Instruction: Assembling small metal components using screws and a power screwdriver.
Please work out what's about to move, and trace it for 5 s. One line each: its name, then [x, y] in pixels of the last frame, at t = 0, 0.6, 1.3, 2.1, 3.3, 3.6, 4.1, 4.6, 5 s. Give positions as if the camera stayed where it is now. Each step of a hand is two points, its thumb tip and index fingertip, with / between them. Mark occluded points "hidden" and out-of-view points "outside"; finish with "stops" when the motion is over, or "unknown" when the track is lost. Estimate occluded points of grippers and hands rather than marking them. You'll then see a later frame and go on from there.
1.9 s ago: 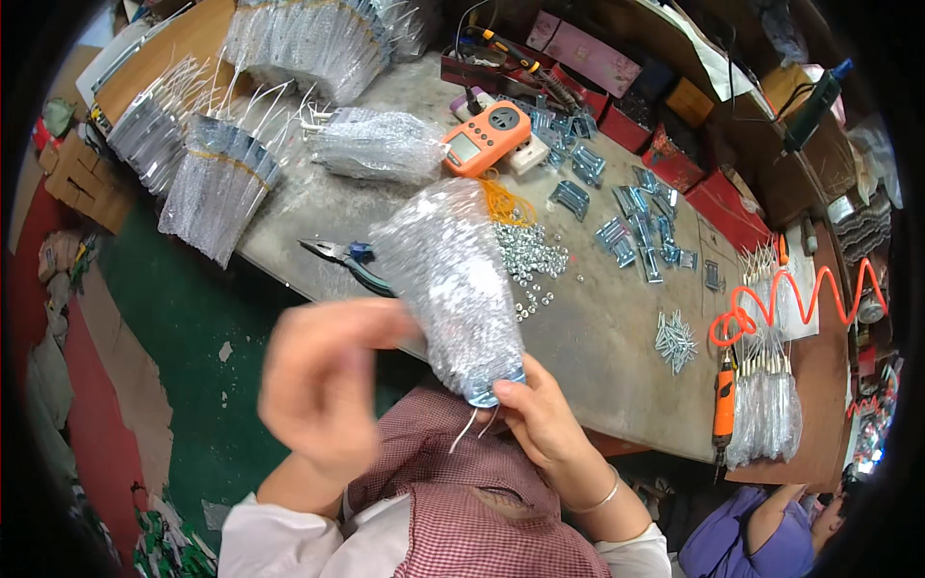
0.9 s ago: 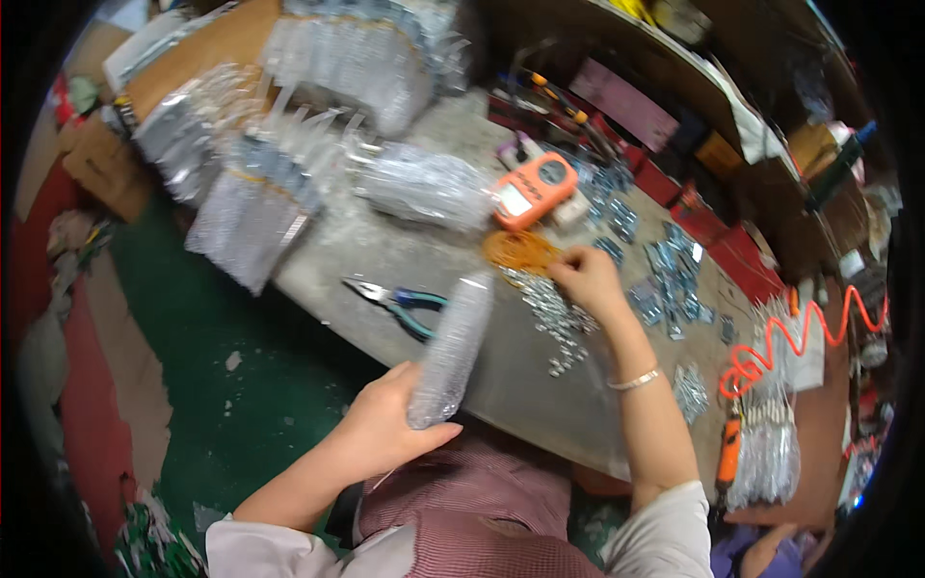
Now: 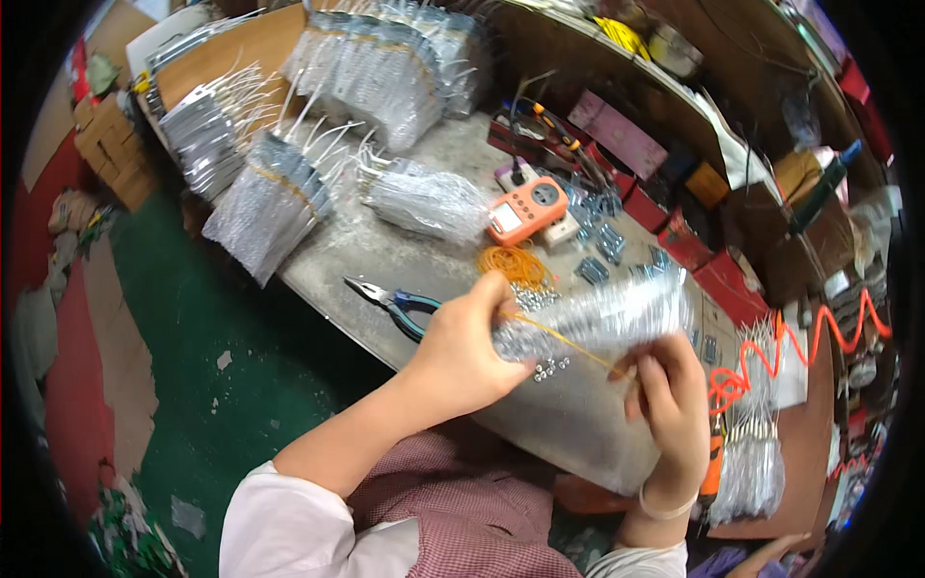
bubble-wrapped heating element with white wires: [593, 321] [517, 278] [539, 301] [242, 184] hidden hidden hidden hidden hidden
bubble-wrapped heating element with white wires: [426, 192] [426, 192] [426, 192] [424, 186] [546, 412] [544, 419] [572, 467] [557, 479] [560, 467]
metal bracket: hidden hidden hidden hidden hidden hidden [605, 412] [577, 444] [578, 423]
yellow rubber band: [567, 342] [497, 353] [553, 300] [246, 163] hidden hidden hidden hidden hidden
left hand: [527, 350]/[506, 312] [505, 363]/[520, 325] [412, 339]/[392, 290] [278, 196]/[246, 126] [550, 424]/[567, 371] [558, 415]/[556, 380] [594, 441]/[590, 445] [571, 431]/[562, 453] [570, 413]/[572, 440]
right hand: [646, 366]/[636, 354] [655, 375]/[576, 315] [530, 365]/[531, 325] [435, 215]/[449, 182] [621, 334]/[622, 317] [635, 306]/[637, 297] [618, 420]/[631, 410] [700, 427]/[696, 401] [655, 440]/[662, 444]

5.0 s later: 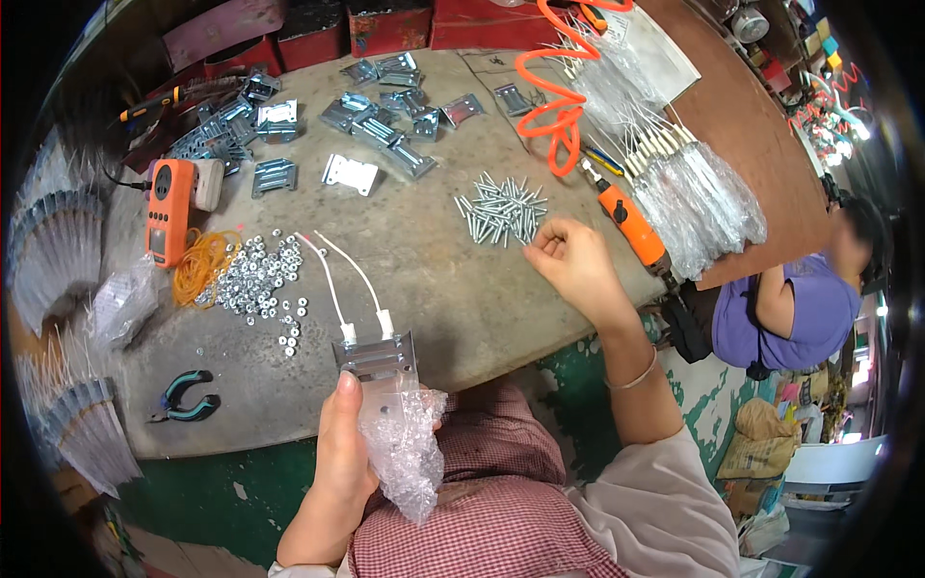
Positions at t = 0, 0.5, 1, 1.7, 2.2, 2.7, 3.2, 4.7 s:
bubble-wrapped heating element with white wires: [395, 423] [411, 434] [384, 439] [369, 444] [383, 456] [365, 390] [399, 391] [387, 382]
metal bracket: [374, 355] [396, 358] [390, 347] [397, 345] [403, 348] [393, 306] [422, 309] [415, 292]
metal bracket: [350, 173] [350, 173] [350, 173] [350, 173] [350, 173] [350, 173] hidden [379, 303]
silver screw: hidden [524, 239] [429, 359] [425, 364] [382, 375] [377, 333] [399, 321] hidden
left hand: [338, 369]/[400, 366] [359, 373]/[424, 380] [360, 363]/[422, 361] [369, 368]/[432, 363] [425, 396]/[439, 373] [417, 389]/[398, 341] [370, 184]/[353, 154] [398, 342]/[368, 301]
right hand: [529, 254]/[543, 248] [531, 247]/[533, 229] [447, 366]/[442, 349] [453, 371]/[434, 359] [412, 388]/[396, 378] [412, 407]/[400, 303] [423, 398]/[430, 296] [422, 398]/[430, 296]

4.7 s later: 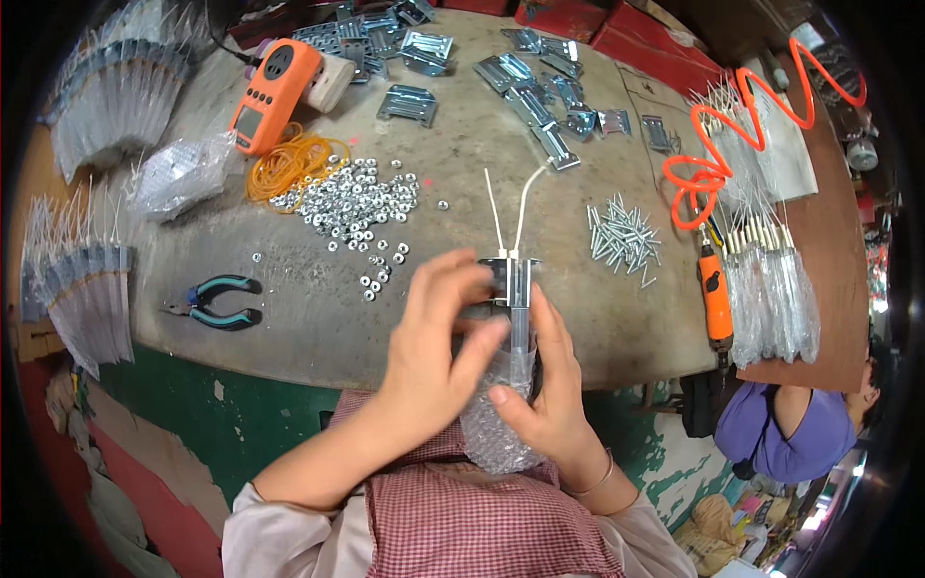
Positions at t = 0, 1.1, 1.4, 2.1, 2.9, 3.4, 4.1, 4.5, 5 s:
orange power screwdriver: [715, 301] [724, 321] [650, 311] [629, 302] stops
metal bracket: [526, 280] [486, 294] [492, 295] [500, 301] [506, 298] [505, 305] [504, 306] [498, 302] [494, 314]
metal bracket: [497, 280] [472, 294] [476, 298] [478, 302] [481, 299] [480, 308] [479, 308] [471, 307] [472, 315]
small silver nut: hidden hidden hidden hidden hidden hidden [358, 265] [442, 317] [468, 327]
left hand: [497, 325]/[485, 274] [485, 370]/[462, 318] [490, 368]/[467, 314] [496, 376]/[474, 319] [496, 375]/[476, 309] [358, 298]/[355, 289] [342, 272]/[336, 264] [432, 323]/[429, 309] [463, 334]/[460, 321]
right hand: [493, 387]/[538, 290] [740, 328]/[701, 287] [700, 298]/[675, 271] [664, 286]/[651, 264] [659, 286]/[648, 259] [662, 283]/[649, 259] [661, 281]/[648, 257] [663, 281]/[647, 257] [662, 286]/[649, 267]

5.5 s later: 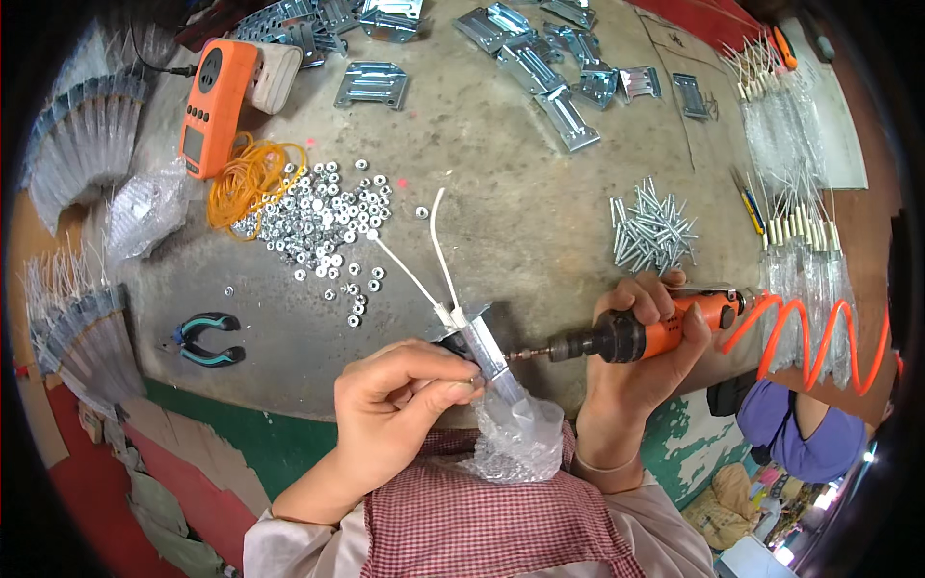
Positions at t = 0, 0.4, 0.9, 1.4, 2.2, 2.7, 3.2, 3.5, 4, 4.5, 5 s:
bubble-wrapped heating element with white wires: [506, 405] [491, 406] [495, 406] [494, 406] [509, 392] [495, 395] [490, 401] [497, 439] [491, 416] [498, 415] [486, 416]
orange power screwdriver: [647, 329] [652, 329] [653, 327] [652, 325] [662, 316] [647, 322] [646, 320] [651, 326] stops
teal-handled pliers: [205, 341] [205, 341] [205, 341] [205, 341] [215, 336] [265, 415] [368, 452] [370, 503] [376, 463] [451, 438] [231, 449]
metal bracket: [487, 337] [489, 337] [496, 336] [500, 333] [529, 310] [502, 313] [488, 320] [477, 310] [477, 335] stops
metal bracket: [460, 344] [461, 344] [469, 341] [474, 336] [498, 315] [473, 318] [461, 328] [447, 321] [452, 341] stops
small silver nut: [477, 381] [455, 373] [461, 372] [461, 364] hidden hidden hidden hidden hidden hidden hidden
left hand: [460, 386]/[462, 373] [449, 371]/[458, 359] [462, 378]/[458, 359] [470, 374]/[467, 358] [229, 374]/[215, 343] [295, 509]/[310, 449] [401, 575]/[380, 347] outside/[553, 409] outside/[533, 438] [569, 572]/[644, 461] [195, 516]/[135, 411]

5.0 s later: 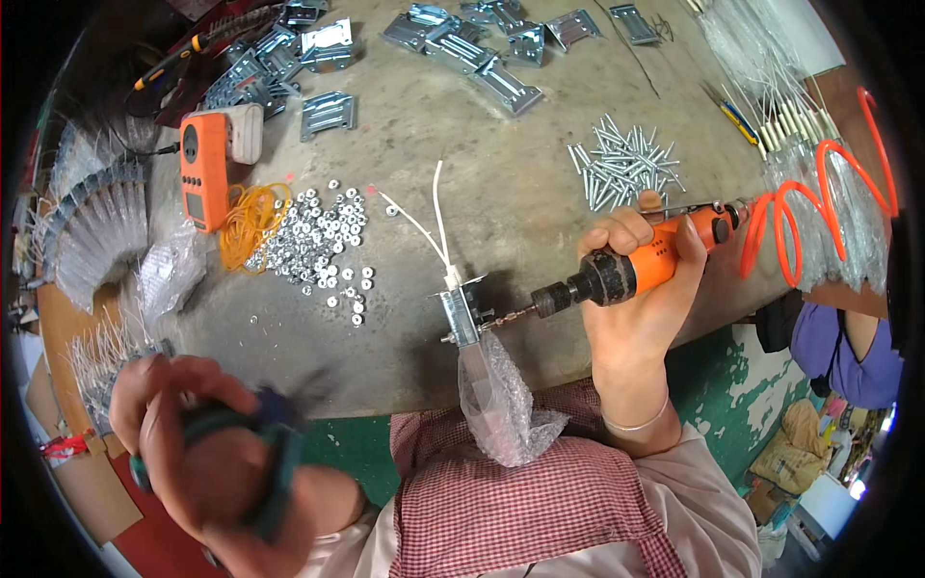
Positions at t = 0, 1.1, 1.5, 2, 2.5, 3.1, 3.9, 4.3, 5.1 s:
bubble-wrapped heating element with white wires: [491, 384] [489, 382] [490, 378] [490, 400] [532, 391] [571, 371] [499, 399] [485, 401] [473, 400]
orange power screwdriver: [643, 263] [655, 272] [652, 269] [659, 286] [664, 271] [668, 259] [657, 272] [647, 286] [648, 296]
teal-handled pliers: [253, 433] [245, 335] stops
metal bracket: [471, 308] [471, 303] [476, 305] [493, 331] [536, 318] [568, 285] [497, 321] [474, 338] [468, 346]
metal bracket: [449, 315] [447, 314] [452, 315] [460, 337] [510, 328] [535, 293] [462, 328] [436, 345] [427, 353]
left hand: [198, 457]/[160, 383] [483, 377]/[443, 314] [487, 379]/[446, 316] [484, 403]/[454, 350] [349, 310]/[337, 306] [461, 355]/[449, 345] [455, 360]/[447, 353] [445, 378]/[437, 368] [442, 405]/[440, 371]
right hand: [692, 224]/[659, 202] [686, 236]/[661, 215] [681, 230]/[655, 218] [682, 244]/[653, 227] [680, 234]/[656, 221] [683, 222]/[656, 209] [675, 228]/[645, 220] [672, 235]/[644, 241] [673, 242]/[638, 245]

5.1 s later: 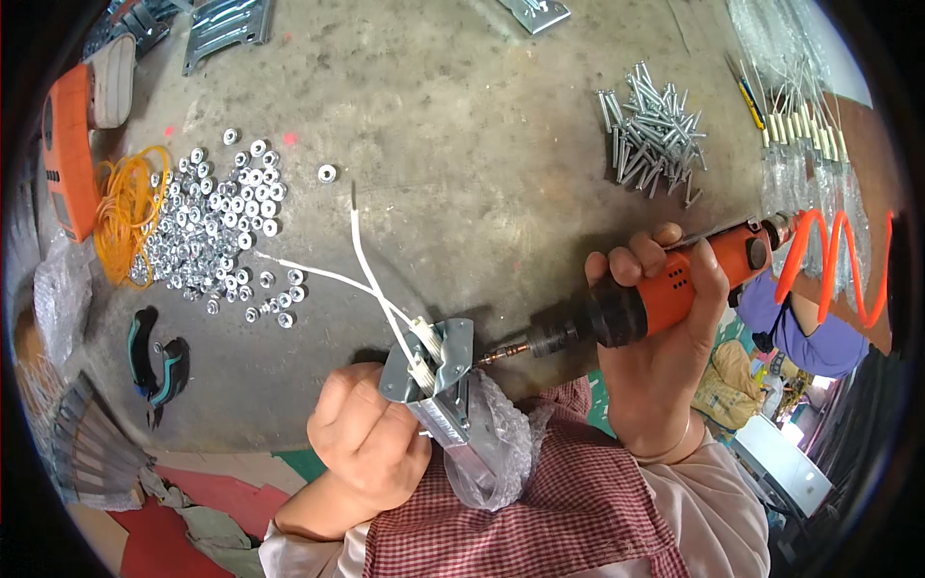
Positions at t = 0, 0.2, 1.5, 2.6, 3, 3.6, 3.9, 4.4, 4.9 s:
bubble-wrapped heating element with white wires: [474, 436] [472, 434] [330, 517] [148, 461] [150, 415] [109, 352] [98, 515] [269, 447] [113, 532]
orange power screwdriver: [665, 292] [664, 293] [773, 219] stops
metal bracket: [454, 364] [455, 364] [442, 538] [211, 477] hidden hidden hidden hidden hidden
yellow rubber band: hidden hidden hidden hidden [153, 161] [294, 515] [256, 574] [261, 450] [128, 534]
left hand: [417, 419]/[413, 387] [416, 422]/[412, 393] [272, 537]/outside [183, 487]/[173, 420] [228, 463]/[194, 437] [198, 440]/[141, 395] outside/[152, 511] [272, 474]/[231, 437] [117, 523]/[102, 532]
right hand: [718, 249]/[672, 239] [716, 253]/[674, 242] [450, 466]/[407, 428] [202, 378]/[178, 324] [158, 171]/[173, 144] [389, 554]/[343, 544] outside/[187, 436] [314, 436]/[246, 407] [134, 448]/[87, 428]

